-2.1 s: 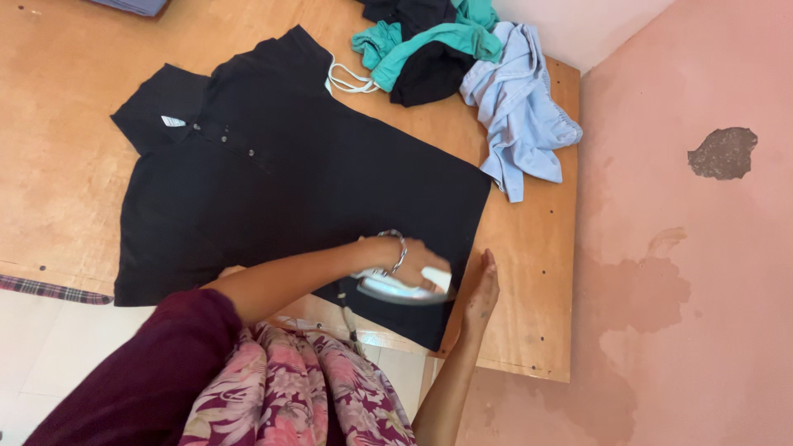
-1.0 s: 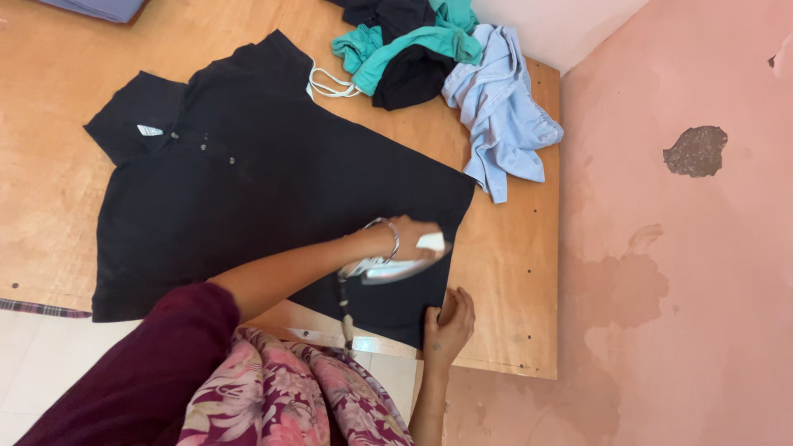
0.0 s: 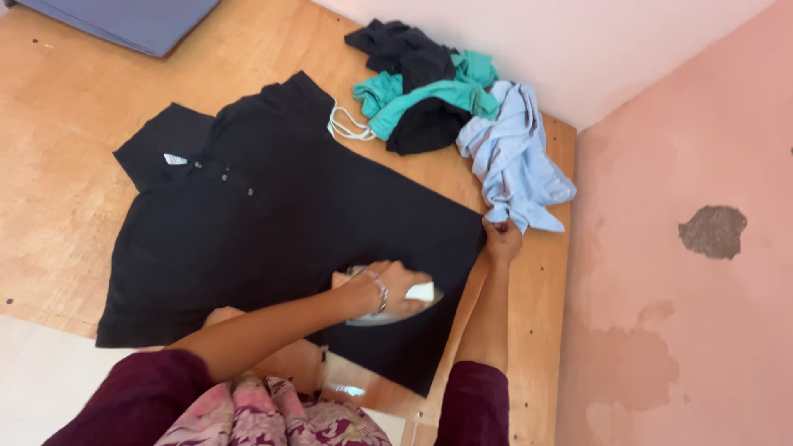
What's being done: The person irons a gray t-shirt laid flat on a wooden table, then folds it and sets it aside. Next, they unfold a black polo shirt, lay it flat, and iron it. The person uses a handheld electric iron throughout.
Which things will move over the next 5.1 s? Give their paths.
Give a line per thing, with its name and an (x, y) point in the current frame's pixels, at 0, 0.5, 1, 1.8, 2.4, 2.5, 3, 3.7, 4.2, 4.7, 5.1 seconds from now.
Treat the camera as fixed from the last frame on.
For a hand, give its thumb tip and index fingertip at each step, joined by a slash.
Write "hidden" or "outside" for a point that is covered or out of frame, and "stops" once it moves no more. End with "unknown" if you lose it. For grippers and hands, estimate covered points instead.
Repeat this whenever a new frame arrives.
white and silver electric iron: (392, 301) (401, 314) (369, 348) (357, 282) (373, 180) (372, 182) (394, 223) (413, 270) (353, 230) (362, 229) (357, 258)
left hand: (422, 306)/(429, 282) (441, 324)/(443, 304) (388, 378)/(401, 361) (384, 263)/(384, 242) (400, 152)/(394, 143) (402, 153)/(397, 147) (430, 206)/(424, 194) (458, 246)/(443, 239) (389, 199)/(369, 198) (327, 219)/(326, 195) (314, 181)/(319, 163)
right hand: (484, 219)/(494, 223) (469, 330)/(472, 320) (444, 336)/(457, 328) (405, 278)/(426, 262) (394, 276)/(425, 262) (394, 273)/(424, 260) (438, 262)/(466, 245) (459, 258)/(468, 243) (401, 240)/(422, 225) (391, 229)/(400, 223) (358, 238)/(361, 246)

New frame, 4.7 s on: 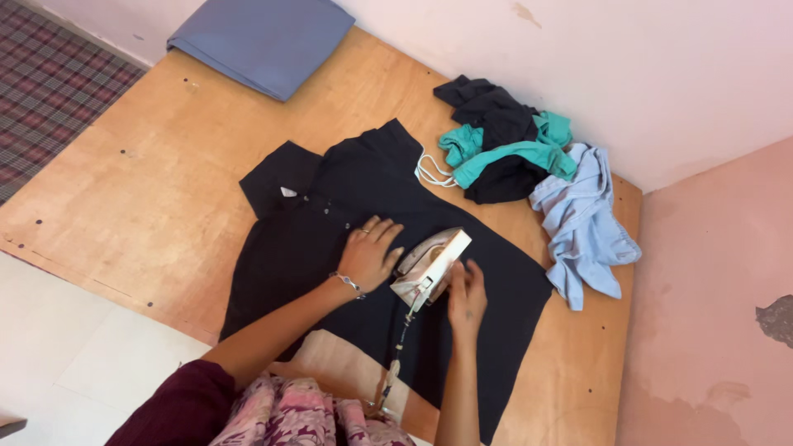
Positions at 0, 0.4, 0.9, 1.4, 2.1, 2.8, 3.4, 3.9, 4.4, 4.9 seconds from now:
white and silver electric iron: (430, 265) (422, 293) (414, 311) (415, 258) (393, 263) (392, 269) (356, 207) (355, 204) (384, 245) (368, 241)
left hand: (401, 252)/(402, 228) (391, 214)/(397, 198) (397, 202)/(409, 186) (393, 196)/(403, 178) (376, 183)/(381, 168) (349, 253)/(346, 222) (341, 249)/(336, 218) (340, 244)/(326, 209) (334, 236)/(327, 207) (324, 239)/(322, 208)
right hand: (460, 269)/(467, 263) (429, 273)/(430, 281) (411, 278)/(422, 283) (412, 224)/(424, 232) (386, 230)/(397, 245) (382, 236)/(395, 246) (345, 172)/(364, 178) (343, 166)/(364, 172) (369, 214)/(384, 221) (352, 217)/(364, 218)

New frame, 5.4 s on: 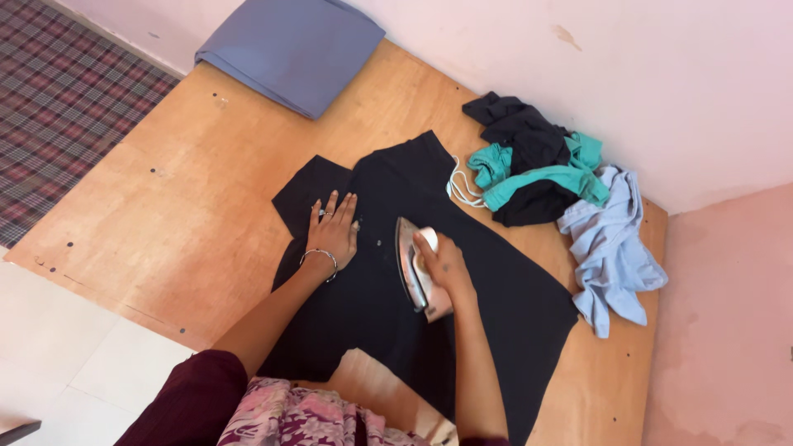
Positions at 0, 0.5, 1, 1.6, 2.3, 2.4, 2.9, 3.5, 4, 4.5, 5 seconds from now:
white and silver electric iron: (421, 268) (415, 336) (352, 278) (344, 270) (344, 282) (358, 295) (353, 291) (400, 327) (438, 335) (426, 300) (453, 305)
left hand: (354, 224)/(352, 194) (342, 276)/(327, 242) (317, 289)/(299, 255) (321, 291)/(295, 256) (320, 290)/(296, 257) (321, 289)/(297, 255) (318, 308)/(287, 270) (316, 302)/(289, 259) (411, 308)/(401, 263) (392, 266)/(382, 237) (357, 194)/(353, 167)
right hand: (415, 234)/(424, 245) (405, 312)/(418, 321) (337, 252)/(355, 259) (328, 250)/(342, 248) (330, 260)/(344, 256) (342, 273)/(356, 270) (337, 273)/(352, 271) (390, 303)/(402, 307) (437, 309)/(448, 319) (428, 265)/(438, 280) (462, 270)/(467, 287)

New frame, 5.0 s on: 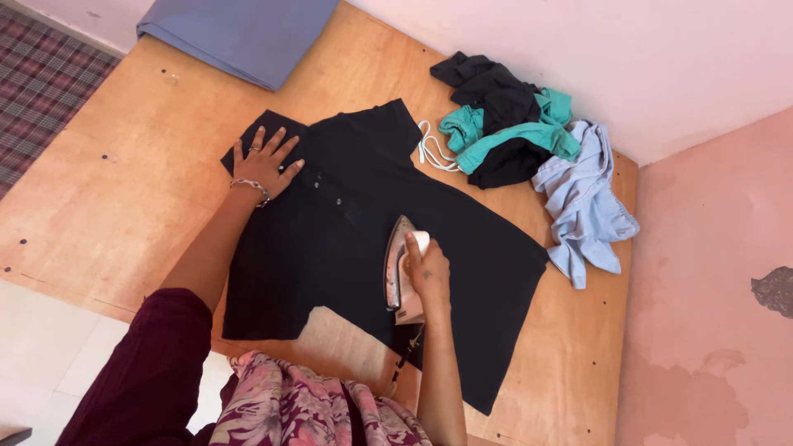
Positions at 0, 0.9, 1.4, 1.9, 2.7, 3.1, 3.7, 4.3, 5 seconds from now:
white and silver electric iron: (405, 269) (397, 278) (416, 226) (447, 314) (509, 283) (449, 320) (507, 409) (502, 331) (487, 324)
left hand: (301, 166)/(295, 138) (403, 195)/(403, 171) (372, 258)/(369, 228) (375, 255)/(372, 224) (396, 290)/(396, 258) (399, 290)/(400, 257) (398, 292)/(400, 259) (398, 290)/(400, 257) (500, 255)/(510, 254)
right hand: (410, 233)/(419, 250) (400, 240)/(409, 259) (425, 187)/(436, 204) (458, 277)/(469, 294) (535, 246)/(536, 270) (468, 286)/(476, 307) (535, 378)/(533, 398) (525, 299)/(528, 318) (510, 290)/(513, 313)

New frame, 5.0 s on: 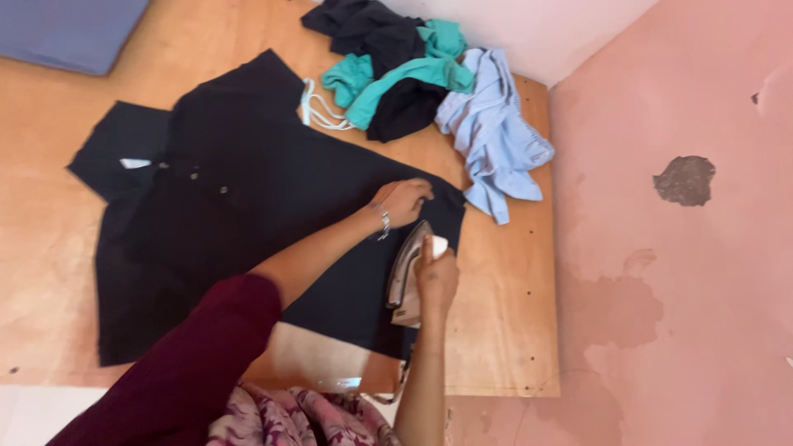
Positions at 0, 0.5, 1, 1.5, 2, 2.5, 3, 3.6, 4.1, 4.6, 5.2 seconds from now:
white and silver electric iron: (413, 273) (398, 279) (445, 222) (428, 278) (357, 317) (246, 298) (207, 283) (138, 323) (161, 343) (154, 323) (220, 273)
left hand: (416, 203)/(426, 200) (421, 207)/(449, 196) (340, 296)/(335, 259) (352, 289)/(349, 252) (290, 310)/(286, 271) (117, 313)/(79, 299) (126, 329)/(121, 318) (145, 381)/(145, 358) (140, 386)/(137, 376) (146, 372)/(137, 364) (145, 348)/(144, 342)
right hand: (427, 236)/(436, 257) (410, 243)/(419, 264) (461, 186)/(467, 207) (428, 246)/(436, 257) (349, 301)/(361, 296) (217, 279)/(248, 279) (172, 264)/(205, 259) (96, 326)/(138, 304) (118, 351)/(154, 322) (112, 315)/(158, 288) (186, 244)/(221, 237)

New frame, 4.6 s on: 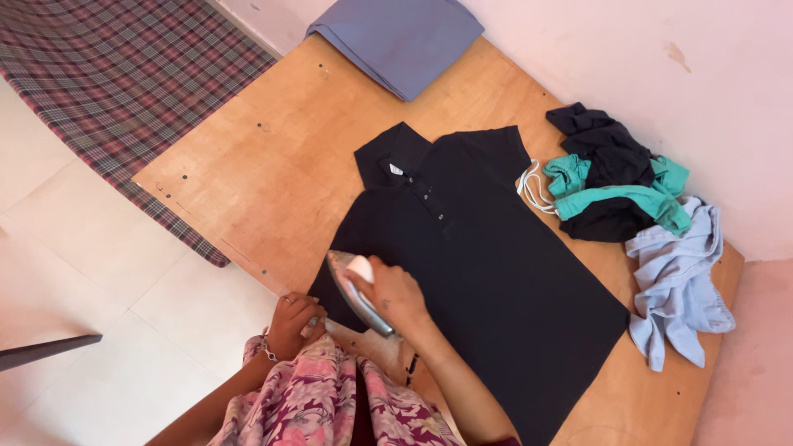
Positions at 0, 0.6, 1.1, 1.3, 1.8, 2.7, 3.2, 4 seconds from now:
white and silver electric iron: (361, 290) (413, 277) (454, 291) (479, 308) (484, 240) (490, 244) (510, 213) (498, 220)
left hand: (322, 322)/(323, 313) (334, 305)/(335, 299) (438, 233)/(446, 202) (439, 228)/(440, 198) (433, 248)/(438, 223) (435, 249)/(444, 225) (453, 250)/(458, 225) (448, 257)/(452, 230)
right hand: (346, 270)/(370, 266) (408, 245)/(423, 250) (460, 261)/(470, 275) (492, 275)/(498, 289) (491, 204)/(501, 220) (495, 208)/(502, 224) (521, 183)/(525, 197) (503, 186)/(513, 202)

